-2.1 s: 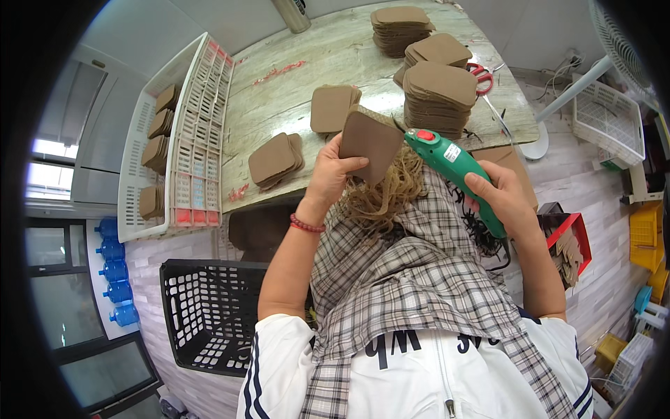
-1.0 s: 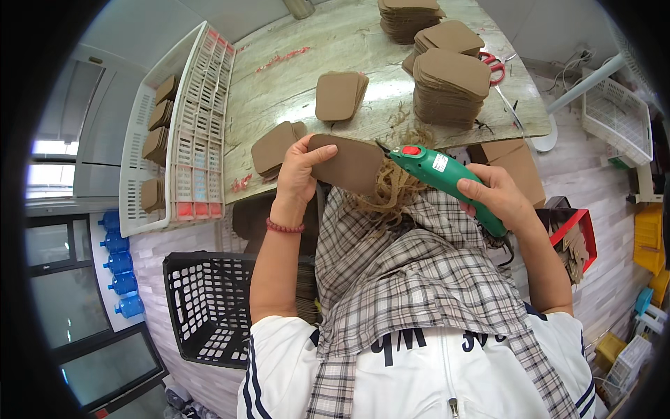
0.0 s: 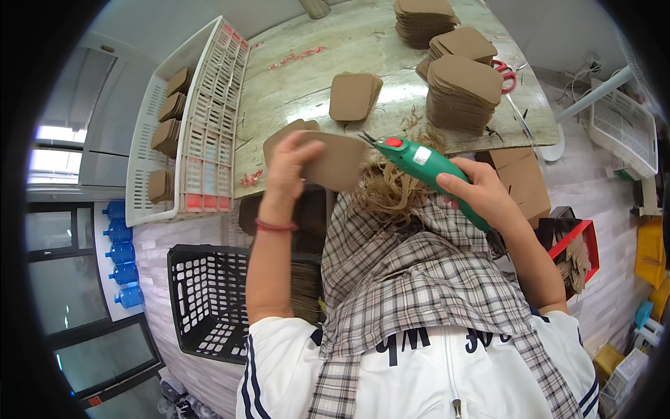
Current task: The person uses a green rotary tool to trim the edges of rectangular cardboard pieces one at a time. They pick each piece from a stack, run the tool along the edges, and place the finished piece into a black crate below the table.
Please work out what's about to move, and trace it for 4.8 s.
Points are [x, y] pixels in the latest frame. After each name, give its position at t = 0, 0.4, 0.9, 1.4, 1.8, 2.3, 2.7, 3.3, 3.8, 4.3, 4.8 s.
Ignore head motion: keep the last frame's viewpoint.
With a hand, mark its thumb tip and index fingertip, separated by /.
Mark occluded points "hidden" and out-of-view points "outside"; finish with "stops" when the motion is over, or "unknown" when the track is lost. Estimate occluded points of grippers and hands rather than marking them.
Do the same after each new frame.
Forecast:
green electric cutter: [431, 170] [450, 179] [450, 177] [454, 160] [458, 150] [471, 139] [477, 167] [465, 174] [455, 187] [446, 186] [445, 177]
brown rounded rectangular piece: [333, 160] [311, 153] [284, 144] [284, 144] [284, 144] [284, 144] [284, 144] [284, 144] [284, 144] [284, 144] hidden
brown rounded rectangular piece: [351, 96] [351, 96] [356, 90] [353, 89] [383, 100] [397, 117] [391, 133] [377, 161] [363, 171] [382, 191] [275, 141]
left hand: [316, 146]/[316, 135] [313, 116]/[288, 104] [355, 105]/[337, 103] [358, 100]/[347, 88] [388, 112]/[379, 99] [401, 129]/[392, 112] [382, 145]/[382, 124] [365, 158]/[363, 143] [350, 154]/[352, 147] [376, 174]/[380, 166] [263, 134]/[260, 126]
right hand: [440, 177]/[439, 184] [458, 187]/[458, 194] [457, 188]/[455, 192] [459, 170]/[454, 171] [462, 161]/[458, 162] [480, 152]/[472, 155] [486, 178]/[481, 177] [478, 181]/[472, 186] [468, 194]/[464, 199] [456, 197]/[454, 198] [456, 186]/[453, 190]

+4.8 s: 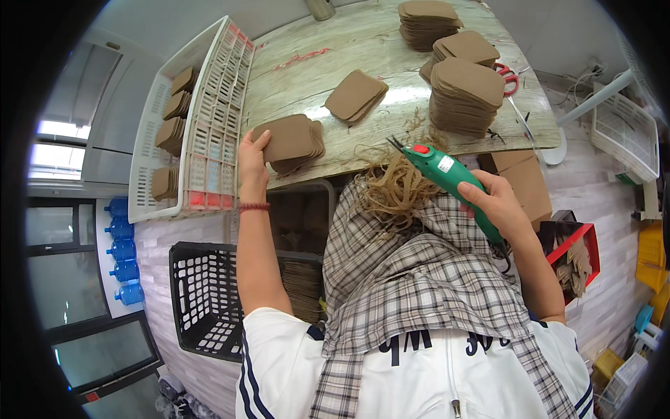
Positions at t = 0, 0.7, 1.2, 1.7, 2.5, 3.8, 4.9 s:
green electric cutter: [450, 177] [466, 183] [461, 167] [463, 157] [461, 138] [433, 171] [431, 184]
brown rounded rectangular piece: [354, 94] [372, 95] [364, 97] [373, 88] [342, 121] [313, 185] [346, 205]
left hand: [272, 129]/[269, 122] [364, 106]/[343, 93] [363, 107]/[353, 98] [386, 105]/[369, 87] [378, 132]/[368, 114] [334, 177]/[329, 161] [359, 182]/[358, 169]
right hand: [461, 186]/[458, 191] [471, 192]/[470, 198] [469, 179]/[464, 182] [470, 173]/[465, 170] [476, 150]/[469, 157] [451, 179]/[446, 184] [442, 193]/[443, 194]

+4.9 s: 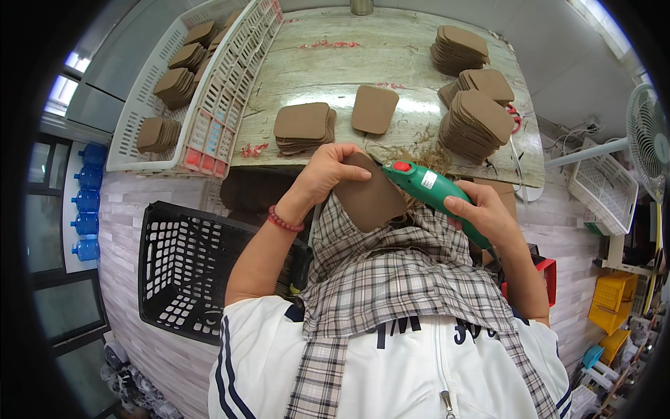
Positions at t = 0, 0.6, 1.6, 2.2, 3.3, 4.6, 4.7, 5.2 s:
green electric cutter: [434, 192] [443, 185] [459, 169] [463, 158] [469, 180] [442, 190] [441, 188] [444, 177]
brown rounded rectangular piece: [368, 193] [295, 120] [303, 121] [303, 121] [303, 121] [303, 121] [303, 121] hidden
brown rounded rectangular piece: [374, 108] [374, 108] [374, 80] [393, 81] [395, 139] [378, 181] [379, 183] [298, 119]
left hand: [368, 176]/[368, 164] [285, 108]/[276, 98] [376, 96]/[366, 87] [397, 96]/[387, 80] [381, 149]/[388, 128] [377, 164]/[379, 156] [377, 167]/[379, 158] [286, 111]/[281, 100]
right hand: [446, 201]/[442, 202] [456, 195]/[451, 198] [465, 183]/[459, 183] [469, 171]/[460, 172] [477, 192]/[472, 189] [452, 198]/[448, 201] [451, 198]/[446, 201] [452, 186]/[446, 190]

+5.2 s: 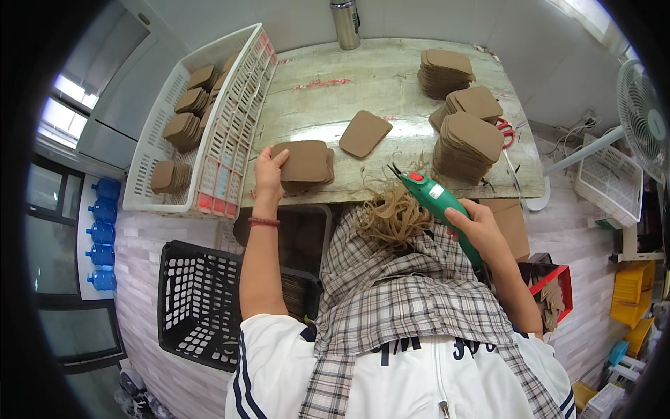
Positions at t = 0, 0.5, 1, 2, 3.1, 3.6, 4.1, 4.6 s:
green electric cutter: [440, 203] [453, 211] [453, 195] [456, 169] [448, 195] [443, 209] [435, 209] [442, 183]
brown rounded rectangular piece: [364, 134] [378, 131] [385, 123] [400, 138] [386, 188] [345, 190] [368, 207] [360, 163]
left hand: [289, 153]/[284, 142] [365, 142]/[344, 132] [373, 132]/[364, 125] [405, 151]/[397, 134] [377, 194]/[383, 175] [345, 171]/[345, 164] [371, 191]/[373, 183] [358, 159]/[354, 150]
right hand: [448, 212]/[444, 215] [458, 218]/[454, 221] [457, 206]/[455, 207] [461, 181]/[458, 183] [456, 205]/[453, 207] [456, 215]/[450, 219] [444, 218]/[442, 220] [449, 194]/[446, 198]

